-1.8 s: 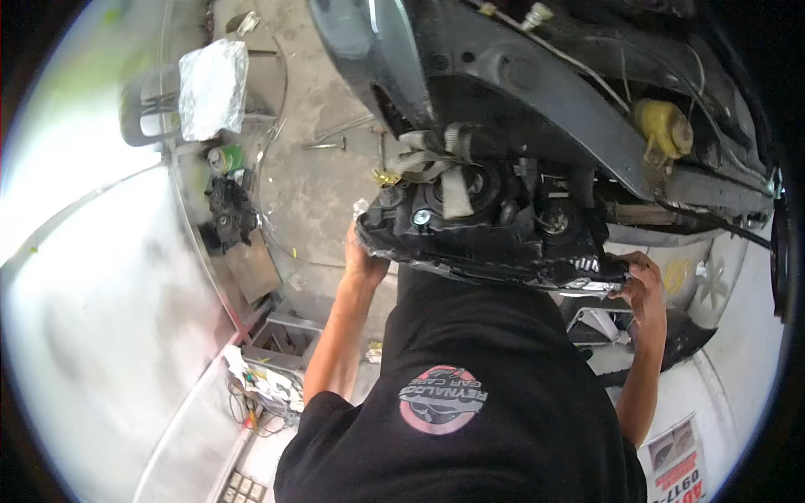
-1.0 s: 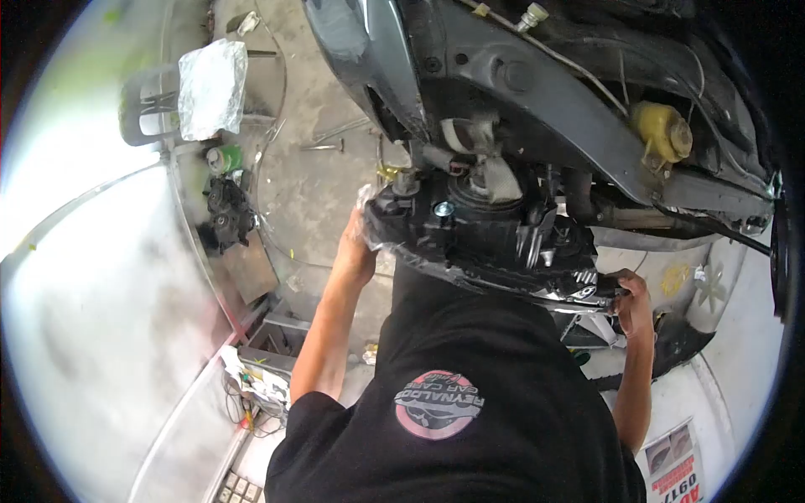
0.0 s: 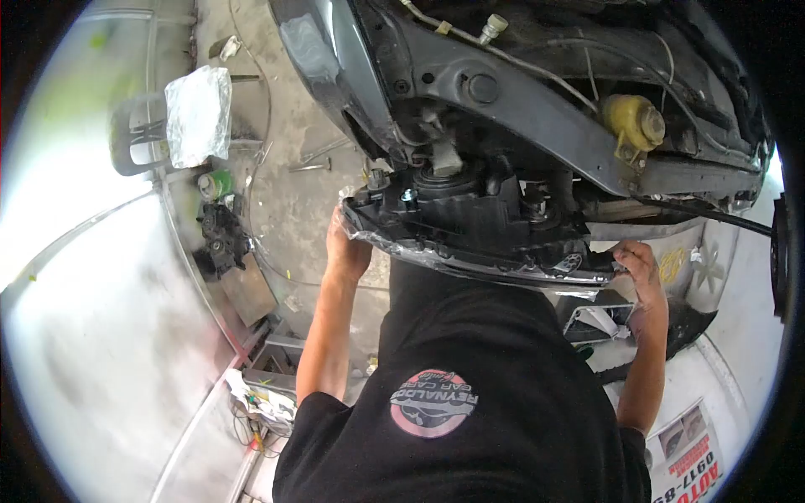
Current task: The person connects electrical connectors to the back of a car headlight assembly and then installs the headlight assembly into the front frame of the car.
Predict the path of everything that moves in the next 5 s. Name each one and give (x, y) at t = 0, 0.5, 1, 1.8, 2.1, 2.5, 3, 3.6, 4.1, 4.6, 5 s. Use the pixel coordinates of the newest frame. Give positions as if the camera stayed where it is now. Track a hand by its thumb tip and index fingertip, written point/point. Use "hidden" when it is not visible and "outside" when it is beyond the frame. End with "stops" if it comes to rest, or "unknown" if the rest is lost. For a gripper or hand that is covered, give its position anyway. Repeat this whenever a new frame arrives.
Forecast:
black headlight assembly: (475, 231) (478, 226) (470, 235) (467, 244) (469, 240) (469, 242) (459, 242) (468, 236) (468, 231) stops
left hand: (365, 204)/(374, 193) (346, 203)/(374, 190) (365, 227)/(358, 198) (364, 243)/(355, 208) (364, 244)/(356, 208) (363, 244)/(352, 210) (353, 237)/(352, 207) (358, 240)/(350, 206) (345, 224)/(339, 204) (407, 187)/(403, 164) (416, 189)/(417, 170)
right hand: (623, 250)/(618, 253) (573, 207)/(570, 185) (471, 129)/(463, 124) (489, 113)/(483, 111) (495, 113)/(490, 112) (501, 125)/(496, 124) (495, 159)/(488, 158) (522, 146)/(520, 145) (523, 159)/(517, 155) (535, 152)/(517, 162) (545, 137)/(521, 145)

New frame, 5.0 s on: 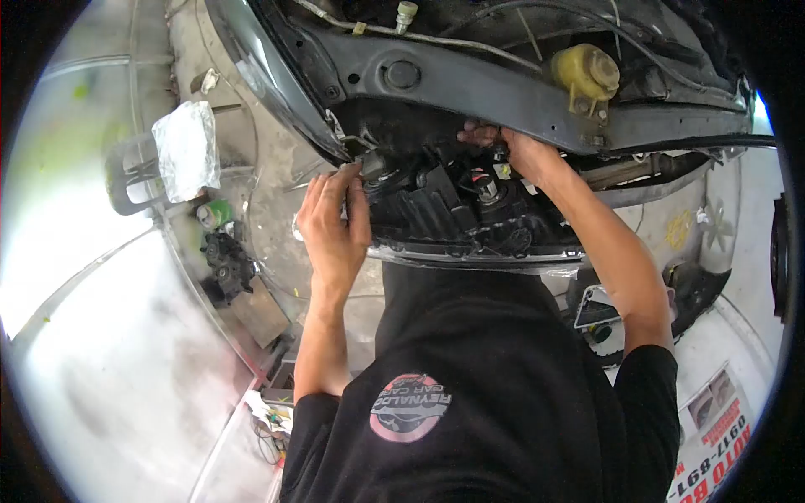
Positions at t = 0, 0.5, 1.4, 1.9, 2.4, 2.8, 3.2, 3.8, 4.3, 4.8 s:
left hand: (359, 185)/(357, 166) (465, 170)/(463, 150) (440, 132)/(441, 132) (440, 168)/(440, 139) (421, 193)/(421, 169) (331, 178)/(338, 175) (346, 189)/(344, 165) (344, 185)/(346, 159) (330, 160)/(344, 151) (328, 136)/(351, 134)
right hand: (495, 110)/(474, 124) (492, 109)/(456, 117) (464, 142)/(461, 127) (465, 146)/(465, 129) (444, 132)/(446, 113) (451, 124)/(454, 104) (412, 119)/(418, 108) (382, 118)/(378, 114) (397, 135)/(395, 133) (410, 122)/(413, 122)

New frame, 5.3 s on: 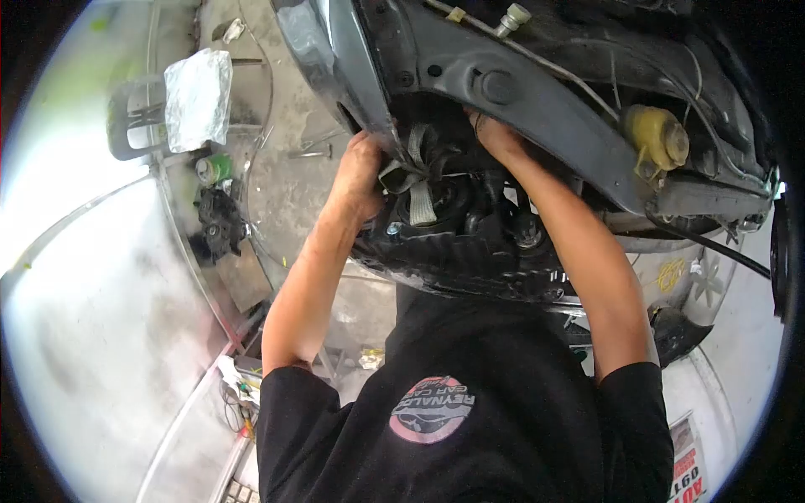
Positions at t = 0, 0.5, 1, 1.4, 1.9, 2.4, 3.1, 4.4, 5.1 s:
black wired bulb plug: hidden (412, 132) (407, 119) (414, 124) (408, 117) (407, 114) (405, 117) (415, 125) (412, 121)
left hand: (390, 124)/(405, 125) (402, 139)/(413, 130) (410, 130)/(414, 126) (420, 141)/(417, 132) (401, 126)/(416, 126) (392, 122)/(416, 126) (387, 124)/(412, 127) (414, 137)/(412, 130) (411, 131)/(416, 135)
right hand: (472, 101)/(471, 97) (451, 113)/(449, 111) (454, 97)/(447, 96) (456, 92)/(447, 94) (460, 85)/(445, 92) (459, 86)/(444, 94) (455, 84)/(426, 92) (449, 106)/(446, 107) (450, 101)/(446, 98)

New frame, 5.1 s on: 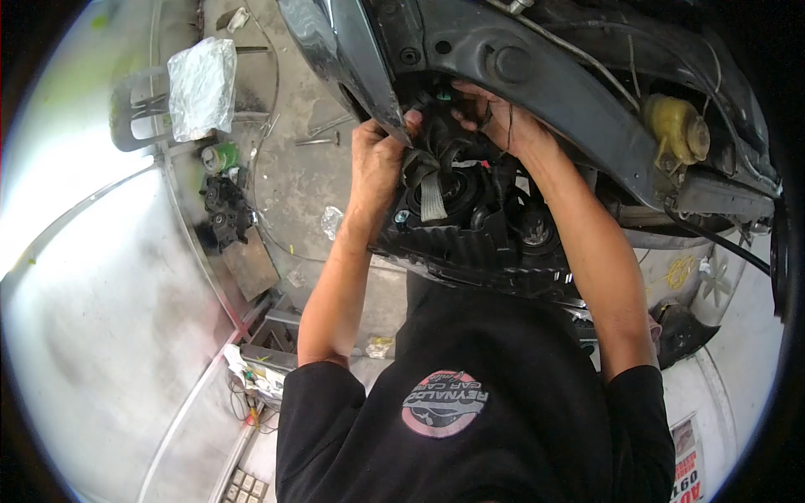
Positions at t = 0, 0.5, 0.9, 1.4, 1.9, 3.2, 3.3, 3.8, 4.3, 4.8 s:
black wired bulb plug: (420, 103) (412, 99) (411, 103) (414, 127) (418, 135) (421, 121) (420, 119) (423, 110) stops
left hand: (419, 113)/(425, 117) (403, 108)/(418, 112) (403, 113)/(416, 112) (403, 136)/(415, 120) (410, 134)/(426, 124) (418, 125)/(431, 121) (418, 122)/(430, 120) (418, 118)/(424, 129) stops
right hand: (460, 82)/(456, 81) (468, 77)/(456, 79) (464, 79)/(452, 82) (484, 73)/(462, 75) (475, 84)/(456, 84) (468, 85)/(456, 83) (478, 75)/(463, 78) (459, 88)/(456, 77) stops

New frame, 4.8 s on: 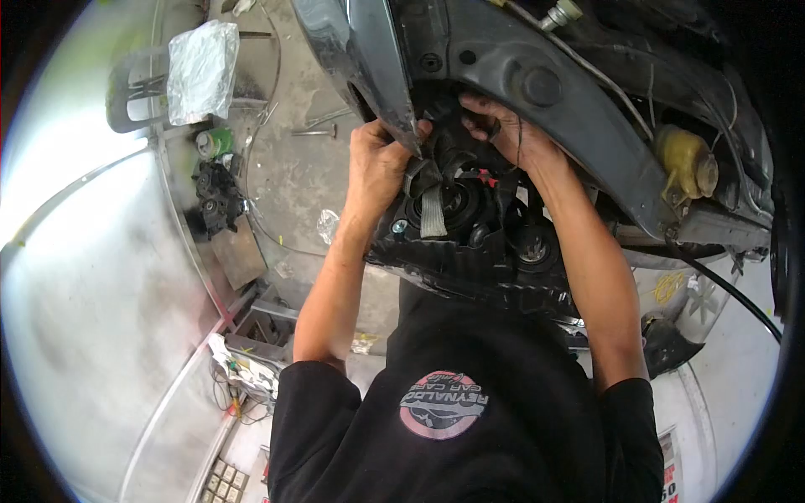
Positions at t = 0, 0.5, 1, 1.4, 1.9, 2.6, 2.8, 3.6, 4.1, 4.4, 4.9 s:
black wired bulb plug: (433, 113) (429, 109) (433, 111) (411, 125) (383, 144) hidden hidden (434, 115) stops
left hand: (430, 124)/(428, 134) (420, 120)/(427, 129) (413, 119)/(426, 120) (395, 144)/(405, 129) (368, 144)/(379, 122) (403, 123)/(414, 121) (406, 127)/(414, 124) (425, 126)/(422, 124) stops
right hand: (470, 100)/(467, 90) (465, 102)/(469, 90) (477, 99)/(473, 90) (474, 104)/(477, 95) (479, 106)/(476, 97) (476, 103)/(477, 94) (479, 105)/(485, 94) (466, 111)/(465, 98) (463, 107)/(463, 93) (465, 109)/(462, 94) (471, 103)/(458, 101)

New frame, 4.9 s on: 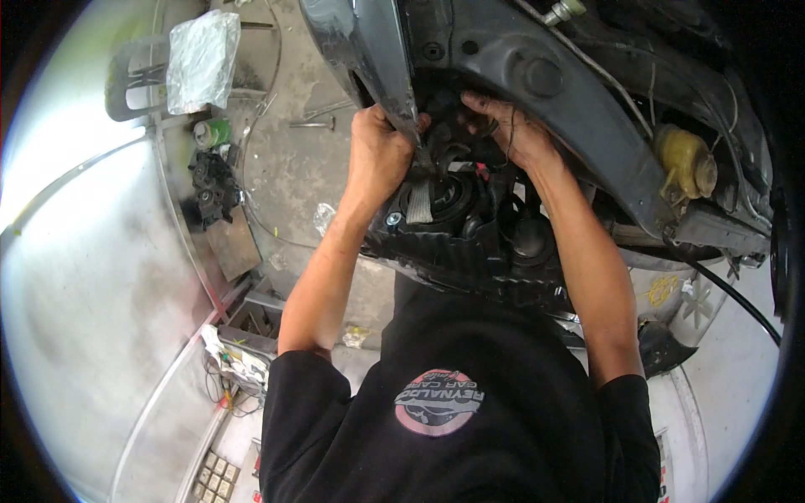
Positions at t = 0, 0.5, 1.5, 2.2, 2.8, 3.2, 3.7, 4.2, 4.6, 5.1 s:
wired connector with green insert: (454, 99) (453, 97) (450, 98) (454, 95) (451, 96) (472, 102) hidden hidden hidden hidden
black wired bulb plug: (435, 106) (435, 106) (434, 107) (437, 104) (436, 105) (422, 120) (363, 147) (348, 148) (339, 134) (340, 136)
left hand: (425, 118)/(421, 116) (428, 117)/(422, 116) (434, 116)/(427, 110) (436, 114)/(429, 104) (438, 117)/(423, 101) (415, 133)/(409, 119) (363, 167)/(353, 151) (344, 164)/(346, 151) (333, 143)/(354, 140) (332, 144)/(352, 141)
right hand: (471, 95)/(459, 94) (473, 94)/(465, 93) (465, 98)/(463, 90) (495, 84)/(453, 87) (475, 87)/(456, 86) (500, 92)/(490, 90) (476, 96)/(467, 91) (469, 85)/(457, 82) stops

